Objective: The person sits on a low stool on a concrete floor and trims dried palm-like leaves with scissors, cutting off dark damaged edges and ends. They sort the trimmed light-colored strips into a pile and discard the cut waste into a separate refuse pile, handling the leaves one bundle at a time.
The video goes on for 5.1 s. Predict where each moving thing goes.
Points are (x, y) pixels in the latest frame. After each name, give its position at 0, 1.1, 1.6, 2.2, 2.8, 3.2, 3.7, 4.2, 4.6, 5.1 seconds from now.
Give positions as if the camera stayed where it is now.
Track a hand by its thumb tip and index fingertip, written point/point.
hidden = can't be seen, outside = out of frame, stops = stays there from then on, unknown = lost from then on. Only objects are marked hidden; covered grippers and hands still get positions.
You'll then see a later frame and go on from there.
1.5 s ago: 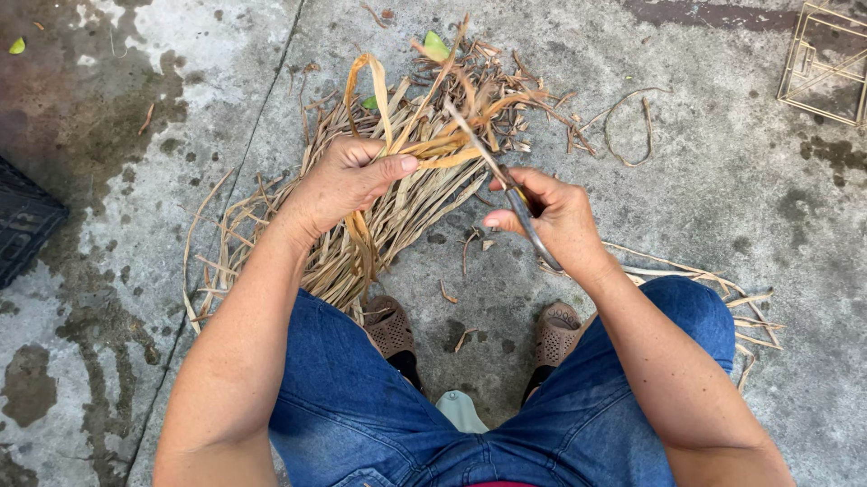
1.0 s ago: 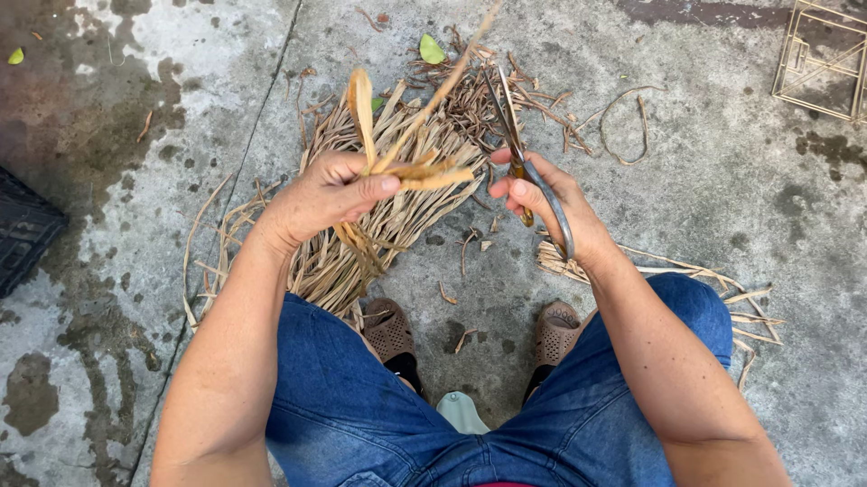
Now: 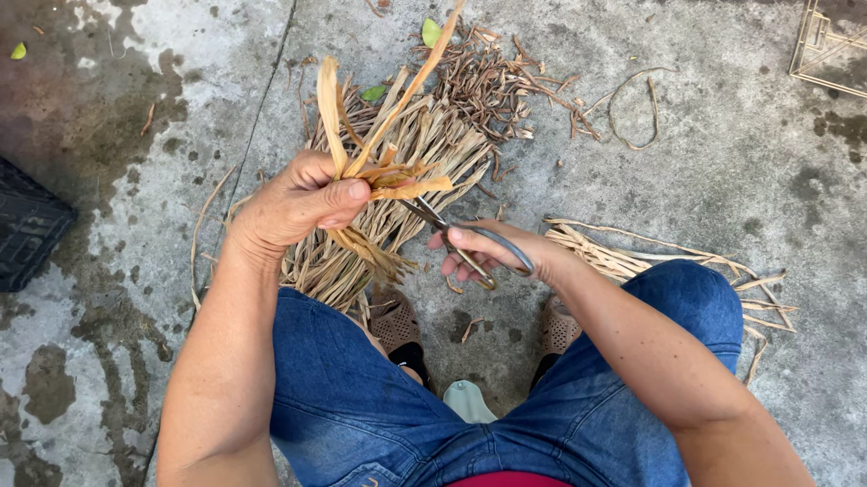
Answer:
large metal scissors: (450, 231) (453, 169) (543, 116) (723, 95) outside outside outside outside (858, 211) (802, 140)
bundle of thin dried leaf strips: (355, 176) (375, 114) (457, 150) (569, 131) (472, 123) (576, 192) (663, 251) (649, 248) (649, 248) hidden
left hand: (363, 187)/(389, 187) (410, 73)/(445, 101) (495, 184)/(493, 138) (483, 207)/(487, 205) (452, 131)/(452, 142) unknown
right hand: (453, 229)/(435, 245) (420, 211)/(431, 166) (495, 116)/(512, 83) (704, 74)/(700, 72) outside outside outside outside outside (795, 151)/(783, 138)

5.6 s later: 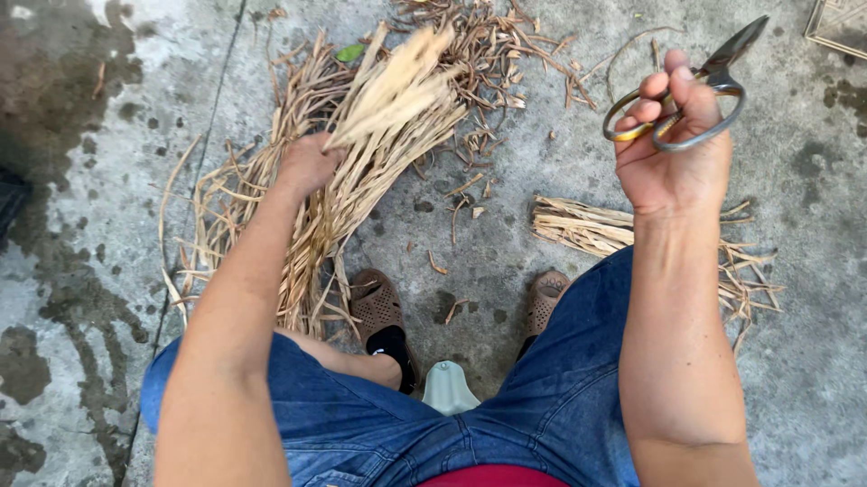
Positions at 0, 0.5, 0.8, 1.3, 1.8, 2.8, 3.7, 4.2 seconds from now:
large metal scissors: (699, 84) (624, 81) (496, 125) (413, 151) (450, 118) (498, 133) (452, 220) (484, 136)
bundle of broad dried leaf strips: (355, 124) (168, 105) (237, 115) (314, 143) (402, 144) (475, 119) (402, 142) (390, 143)
left hand: (346, 147)/(336, 143) outside outside/(193, 28) (312, 66)/(343, 76) (422, 156)/(418, 164) (470, 220)/(453, 197) (429, 132)/(429, 104) (420, 132)/(409, 108)
right hand: (684, 75)/(679, 60) (590, 86)/(598, 62) (451, 156)/(467, 120) (403, 185)/(401, 145) (438, 154)/(447, 107) (452, 160)/(476, 121) (413, 225)/(413, 187) (437, 185)/(464, 146)

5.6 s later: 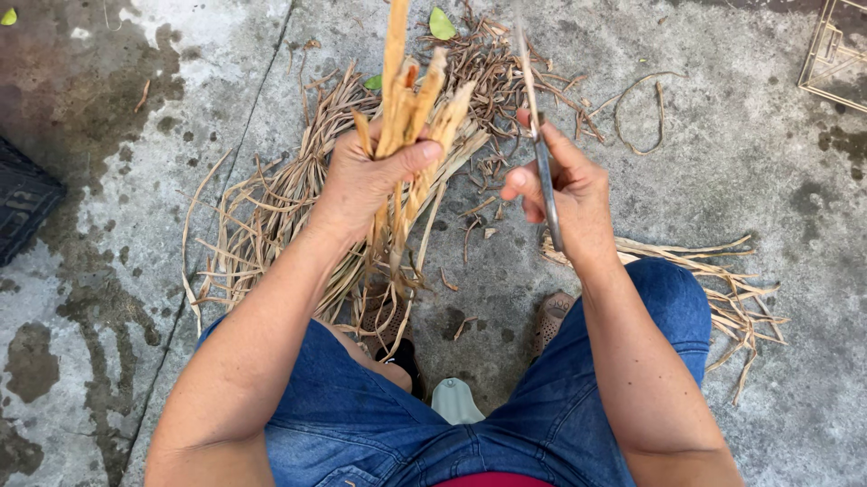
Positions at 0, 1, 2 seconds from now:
large metal scissors: (539, 146) (499, 184) (494, 177)
bundle of broad dried leaf strips: (401, 152) (380, 150) (389, 166)
left hand: (433, 153)/(430, 134) (417, 151)/(415, 138) (415, 150)/(450, 171)
right hand: (509, 176)/(526, 118) (480, 231)/(477, 185) (480, 239)/(484, 169)

